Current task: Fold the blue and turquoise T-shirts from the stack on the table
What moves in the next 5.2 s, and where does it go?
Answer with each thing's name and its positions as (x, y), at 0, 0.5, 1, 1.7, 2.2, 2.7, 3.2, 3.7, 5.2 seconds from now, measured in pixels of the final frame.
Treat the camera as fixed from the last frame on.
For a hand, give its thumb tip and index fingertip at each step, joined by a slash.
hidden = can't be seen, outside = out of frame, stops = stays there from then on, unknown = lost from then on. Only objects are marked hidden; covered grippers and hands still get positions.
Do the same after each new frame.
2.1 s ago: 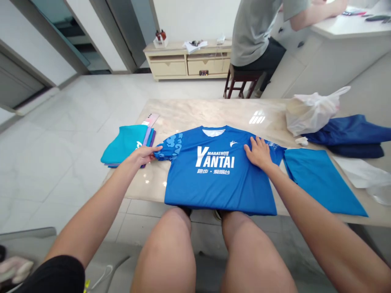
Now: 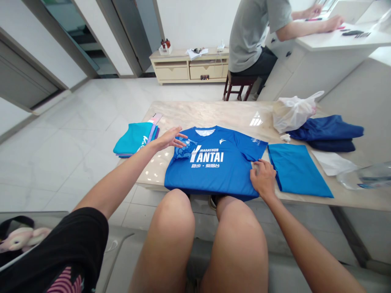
left hand: (183, 128)/(182, 132) (189, 148)/(188, 139) (188, 143)/(187, 134) (181, 147)/(182, 140) (181, 147)/(182, 140) (182, 148)/(183, 140) (182, 149)/(184, 140) (185, 169)/(188, 156) (186, 134)/(181, 131)
right hand: (254, 169)/(253, 164) (231, 148)/(229, 141) (231, 139)/(230, 132) (257, 133)/(259, 132) (239, 130)/(236, 129) (230, 142)/(230, 135) (226, 145)/(228, 136) (225, 176)/(225, 163) (233, 135)/(237, 134)

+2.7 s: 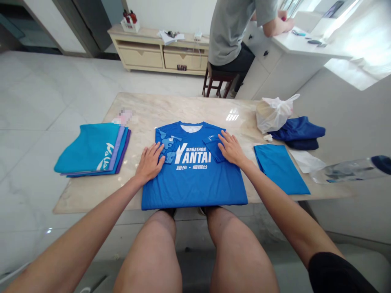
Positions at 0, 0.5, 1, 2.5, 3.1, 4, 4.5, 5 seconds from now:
blue Yantai Marathon T-shirt: (193, 165) (194, 166) (194, 166) (191, 168) (187, 156) (187, 176) (186, 173) (187, 157)
left hand: (164, 156)/(164, 145) (165, 156)/(165, 145) (171, 182)/(173, 166) (167, 137)/(161, 133) (150, 104)/(147, 102) (135, 193)/(146, 190) (164, 174)/(160, 159) (159, 157)/(155, 146)
right hand: (218, 145)/(217, 137) (214, 148)/(215, 137) (217, 184)/(215, 169) (220, 137)/(224, 135) (228, 107)/(228, 105) (236, 194)/(230, 190) (215, 177)/(218, 163) (226, 161)/(225, 153)

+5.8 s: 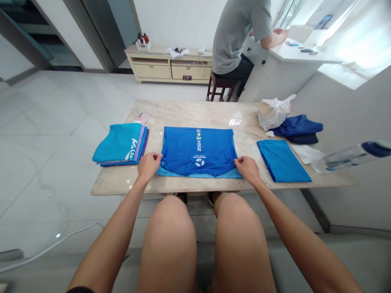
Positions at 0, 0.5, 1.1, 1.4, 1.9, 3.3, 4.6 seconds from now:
left hand: (161, 155)/(160, 158) (155, 163)/(156, 161) (161, 156)/(160, 158) (157, 160)/(156, 160) (160, 160)/(159, 161) (160, 159)/(159, 161) (201, 157)/(200, 155)
right hand: (235, 160)/(235, 163) (239, 162)/(237, 159) (237, 164)/(235, 161) (234, 160)/(235, 161) (231, 158)/(232, 162) (235, 142)/(234, 140) (247, 159)/(246, 153)

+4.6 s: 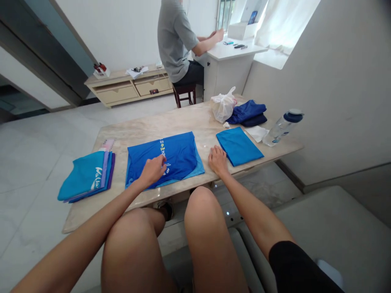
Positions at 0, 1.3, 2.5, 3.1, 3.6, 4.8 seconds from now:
blue Yantai Marathon T-shirt: (165, 159) (169, 169) (155, 174) (160, 174) (153, 175) (145, 184)
left hand: (165, 167)/(166, 164) (195, 174)/(195, 174) (140, 186)/(141, 180) (137, 188)/(139, 186) (128, 186)/(128, 192) (129, 181)/(129, 180)
right hand: (211, 155)/(211, 149) (193, 137)/(196, 140) unknown

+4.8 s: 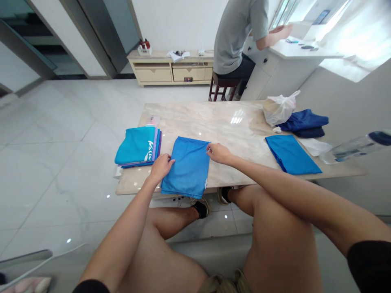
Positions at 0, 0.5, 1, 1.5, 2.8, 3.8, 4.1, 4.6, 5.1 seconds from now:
blue Yantai Marathon T-shirt: (188, 167) (189, 168) (191, 166) (188, 164) (189, 162) (192, 154) stops
left hand: (173, 160)/(171, 158) (177, 150)/(176, 146) (177, 147)/(175, 146) (178, 147)/(179, 142) (172, 165)/(171, 160) (195, 179)/(193, 174) (198, 175)/(197, 176) (196, 169)/(197, 170) (200, 171)/(200, 171)
right hand: (208, 153)/(207, 152) (201, 142)/(202, 144) (203, 138)/(203, 140) (210, 146)/(208, 145) (197, 193)/(198, 184) (223, 167)/(224, 169) (209, 179)/(210, 181) (204, 177)/(206, 179) (205, 170)/(205, 169)

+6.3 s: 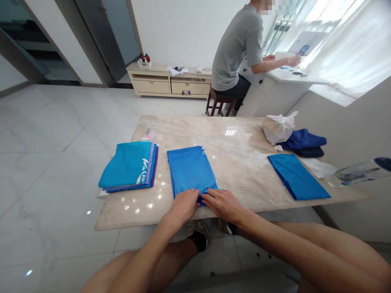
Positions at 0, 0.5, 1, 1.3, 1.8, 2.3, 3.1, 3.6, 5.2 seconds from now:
blue Yantai Marathon T-shirt: (191, 173) (193, 180) (195, 184) (195, 191) (197, 192) (202, 171) (210, 193) (210, 193) (206, 187)
left hand: (197, 204)/(199, 200) (173, 176)/(170, 172) (176, 183)/(174, 184) (179, 190)/(175, 186) (186, 188)/(177, 195) (183, 166)/(175, 168) (186, 192)/(182, 198) (191, 180)/(187, 184) (181, 259)/(181, 239)
right hand: (204, 201)/(205, 201) (214, 177)/(214, 171) (214, 188)/(216, 188) (213, 190)/(219, 194) (213, 190)/(218, 194) (229, 165)/(232, 169) (235, 193)/(238, 197) (228, 185)/(230, 187) (219, 190)/(225, 188)

